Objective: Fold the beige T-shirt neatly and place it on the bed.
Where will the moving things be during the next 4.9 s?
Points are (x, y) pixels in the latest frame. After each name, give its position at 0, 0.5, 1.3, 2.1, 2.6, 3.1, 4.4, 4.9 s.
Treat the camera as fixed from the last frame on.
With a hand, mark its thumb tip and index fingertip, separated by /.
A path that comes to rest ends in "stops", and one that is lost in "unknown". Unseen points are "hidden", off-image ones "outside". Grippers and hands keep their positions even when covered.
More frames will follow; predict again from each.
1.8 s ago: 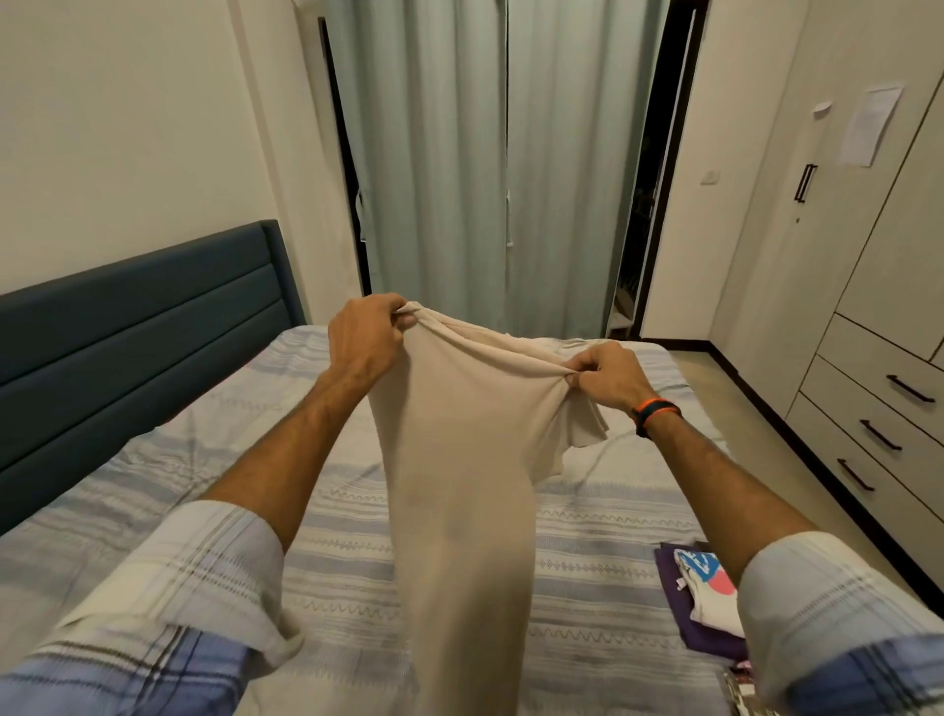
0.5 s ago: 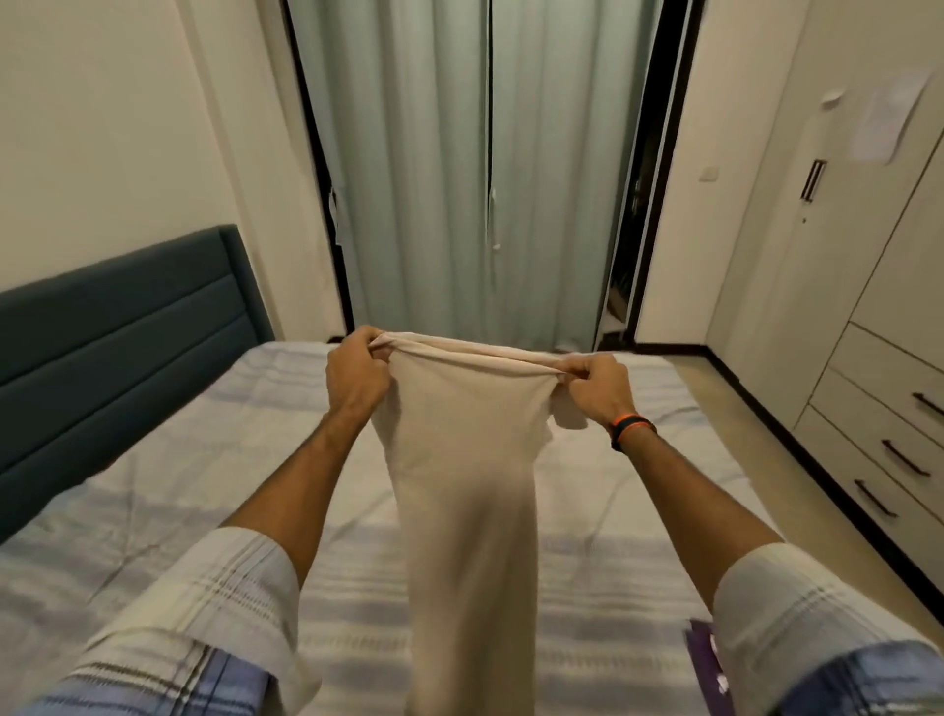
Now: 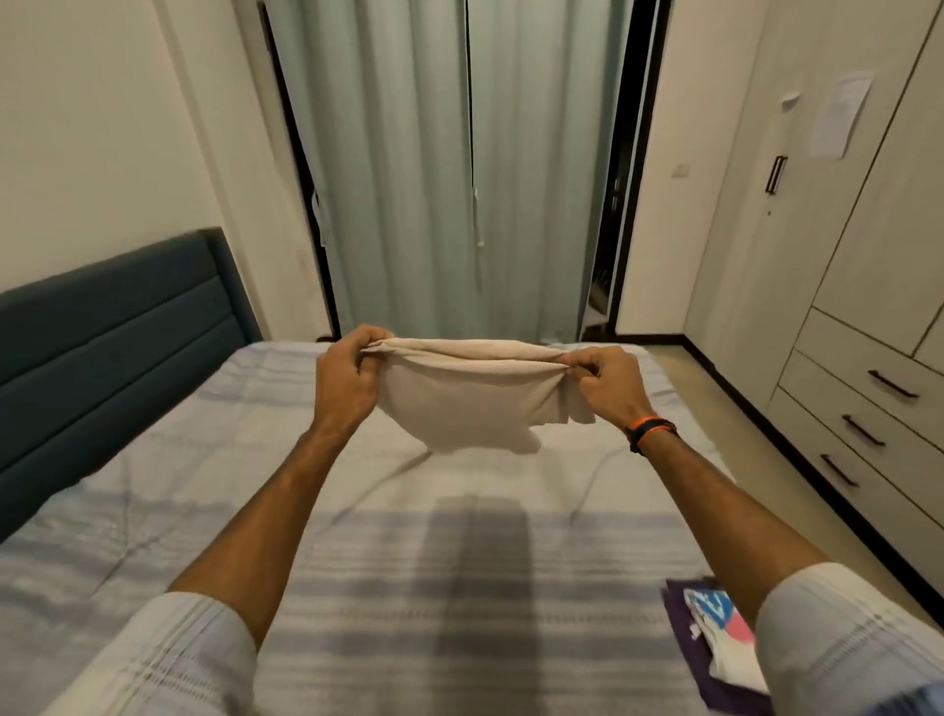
beige T-shirt: (475, 396) (477, 659) outside outside stops
left hand: (372, 351)/(393, 342) outside outside outside outside outside outside outside
right hand: (581, 373)/(558, 365) outside outside outside outside outside outside outside

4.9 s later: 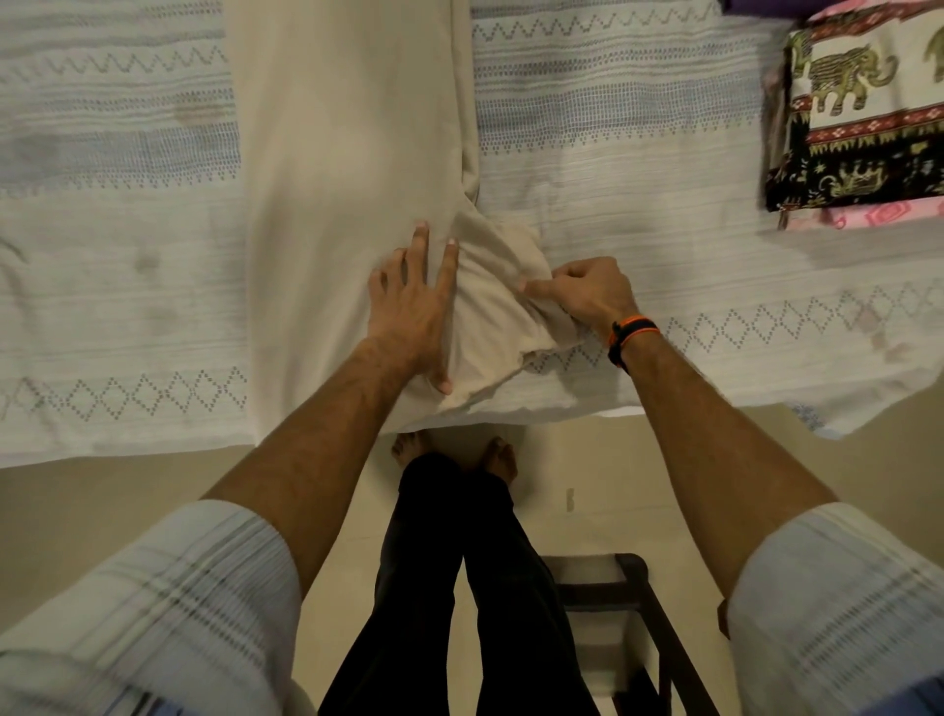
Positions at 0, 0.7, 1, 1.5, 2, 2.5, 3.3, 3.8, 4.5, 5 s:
beige T-shirt: (361, 185) (342, 175) (350, 187) (351, 186) (346, 193) (336, 166) (331, 78) (331, 78) (351, 48) (333, 42)
left hand: (456, 384)/(450, 233) (323, 288)/(372, 310) (370, 342)/(365, 342) (367, 371)/(367, 364) (375, 383)/(355, 390) (348, 386)/(322, 371) (353, 160)/(330, 153) outside outside outside
right hand: (522, 283)/(548, 294) (346, 375)/(351, 329) (411, 362)/(451, 311) (457, 359)/(479, 354) (463, 374)/(485, 360) (455, 380)/(487, 351) (461, 167)/(491, 148) outside outside outside

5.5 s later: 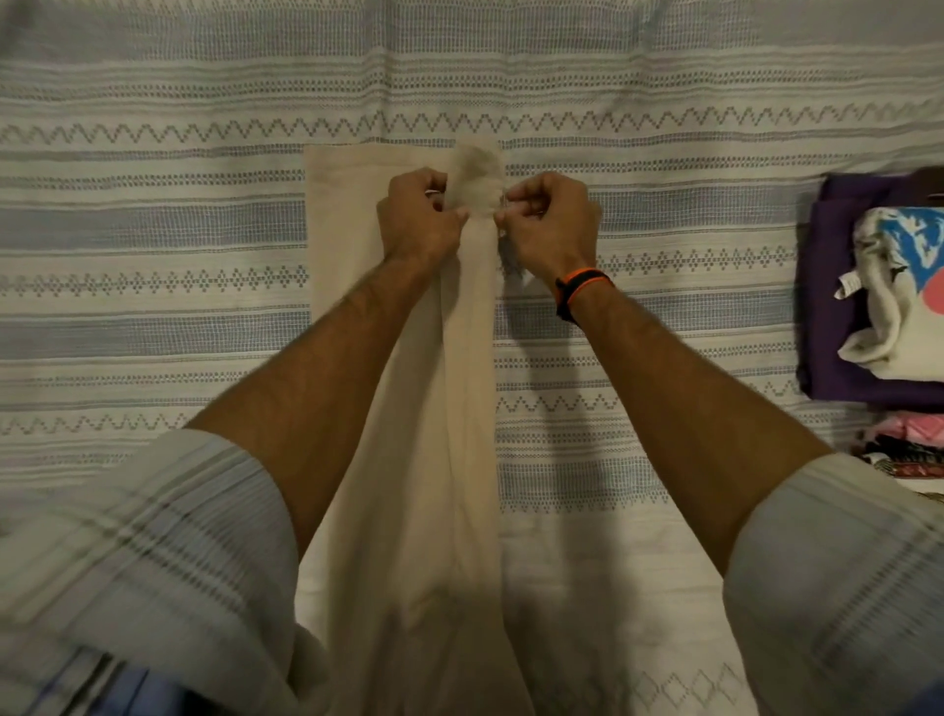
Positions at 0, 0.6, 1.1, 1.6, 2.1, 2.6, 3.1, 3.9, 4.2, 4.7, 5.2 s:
beige T-shirt: (420, 443) (413, 433) (407, 432) (402, 552) (417, 593) (414, 596) (419, 570) (410, 595) (405, 589) (411, 669) (414, 665)
left hand: (468, 208)/(455, 188) (361, 214)/(303, 182) (353, 194)/(341, 175) (319, 358)/(312, 330) (321, 594)/(351, 574) (357, 577)/(358, 522) (392, 556)/(355, 433) (337, 478)/(323, 445) (305, 485)/(286, 449) outside outside/(340, 653)
right hand: (505, 210)/(511, 199) (465, 210)/(502, 198) (456, 207)/(459, 194) (450, 336)/(467, 326) (483, 574)/(484, 570) (454, 554)/(436, 497) (439, 566)/(485, 420) (462, 493)/(489, 456) (470, 499)/(500, 449) outside/(486, 701) outside/(468, 655)

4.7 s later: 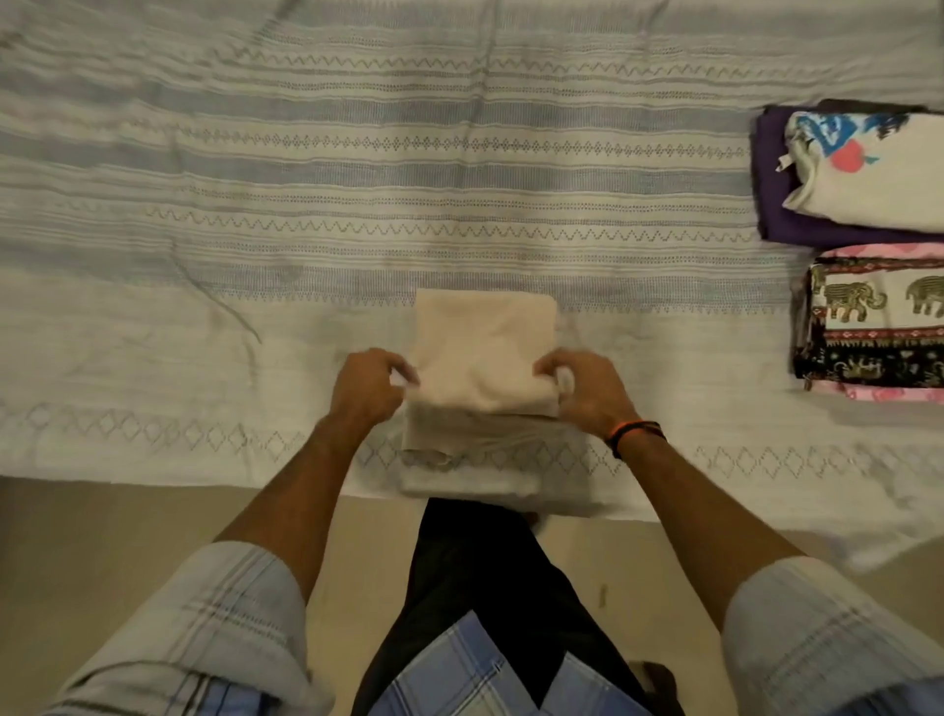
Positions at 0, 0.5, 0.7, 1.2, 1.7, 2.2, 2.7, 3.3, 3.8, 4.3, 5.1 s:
beige T-shirt: (482, 369) (482, 379) (483, 372) (475, 367) (479, 356) (483, 365) (483, 367) (481, 369) (485, 371) (490, 258) (487, 359)
left hand: (397, 395)/(416, 386) (449, 403)/(433, 357) (471, 409)/(458, 322) (456, 432)/(432, 319) (490, 357)/(452, 305) (463, 328)/(435, 294) (453, 324)/(424, 292) (432, 379)/(408, 346) (457, 356)/(442, 352) (431, 282)/(418, 262) (458, 364)/(431, 361)
right hand: (558, 398)/(537, 376) (519, 400)/(524, 354) (499, 405)/(511, 317) (488, 430)/(511, 323) (483, 339)/(514, 301) (504, 315)/(537, 285) (520, 314)/(549, 289) (518, 378)/(557, 346) (514, 352)/(524, 351) (551, 284)/(566, 247) (516, 363)/(552, 364)

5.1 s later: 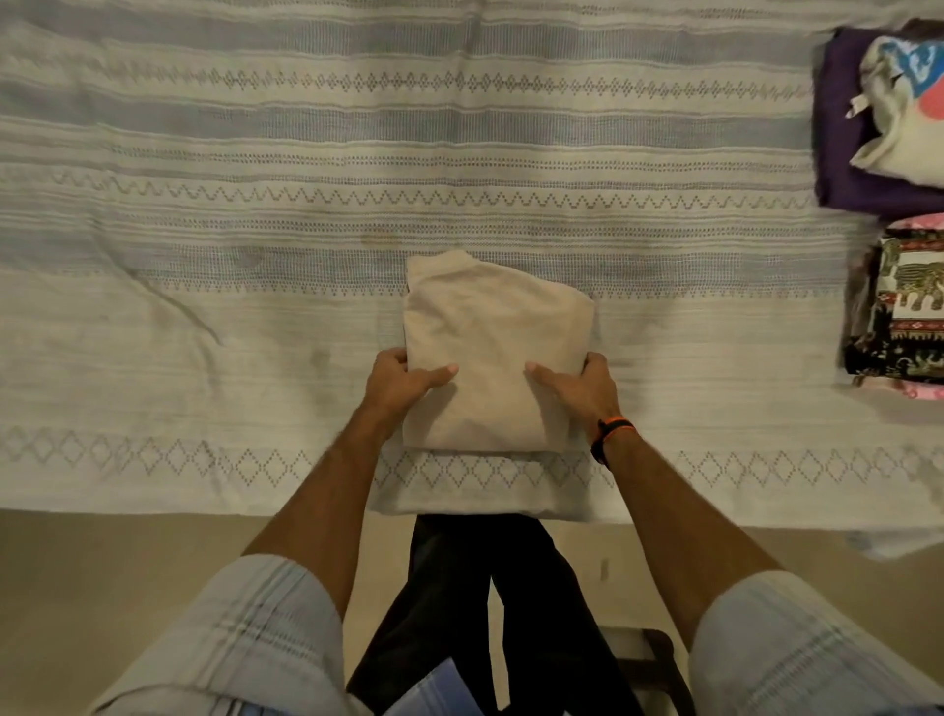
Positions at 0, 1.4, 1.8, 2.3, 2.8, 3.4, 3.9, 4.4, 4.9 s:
beige T-shirt: (493, 359) outside outside outside outside outside outside outside outside
left hand: (459, 368)/(426, 360) outside/(900, 471) outside outside outside outside outside outside outside
right hand: (528, 364)/(568, 359) outside outside outside outside outside outside outside outside

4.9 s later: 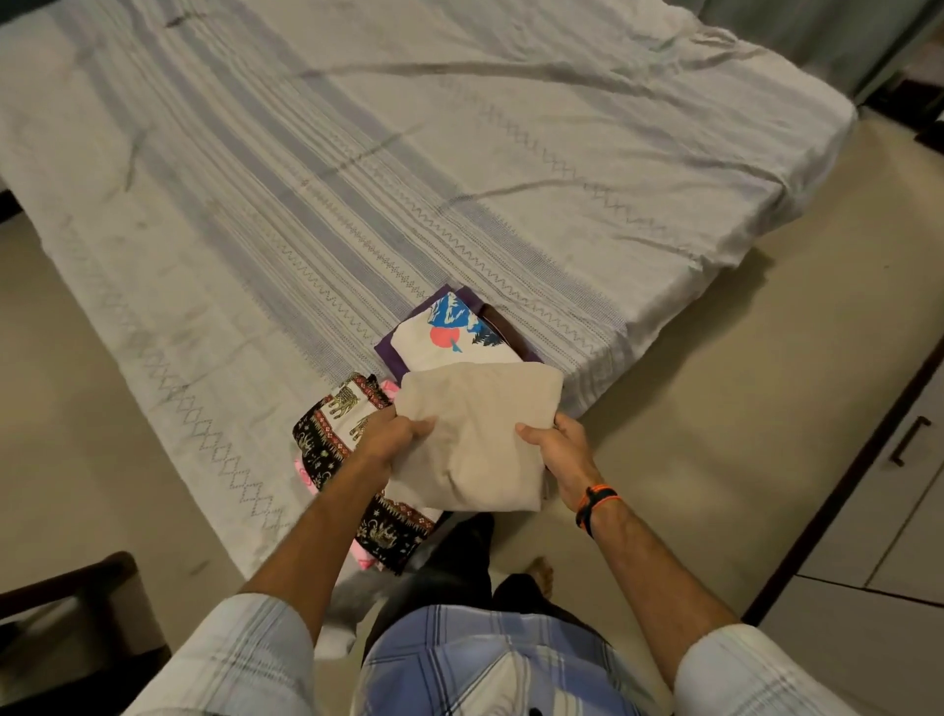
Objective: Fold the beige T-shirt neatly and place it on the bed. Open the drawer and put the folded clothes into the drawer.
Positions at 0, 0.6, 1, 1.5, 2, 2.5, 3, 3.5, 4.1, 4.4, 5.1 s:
beige T-shirt: (474, 435) (468, 342) (466, 358) (464, 352) (476, 338) (476, 338) (476, 338) hidden hidden hidden hidden
light wood drawer with black handle: (920, 546) (920, 546) (920, 546) (920, 546) (920, 546) (920, 546) (920, 546) (920, 546) (920, 546) (920, 546) outside
left hand: (435, 426)/(428, 416) (446, 320)/(445, 310) (437, 337)/(428, 331) (438, 336)/(427, 325) (467, 338)/(450, 318) (622, 371)/(606, 339) (870, 405)/(847, 365) outside outside outside outside
right hand: (518, 428)/(522, 412) (483, 381)/(497, 378) (481, 394)/(497, 395) (479, 385)/(492, 387) (510, 369)/(539, 370) (669, 389)/(695, 383) (937, 435)/outside outside outside outside outside

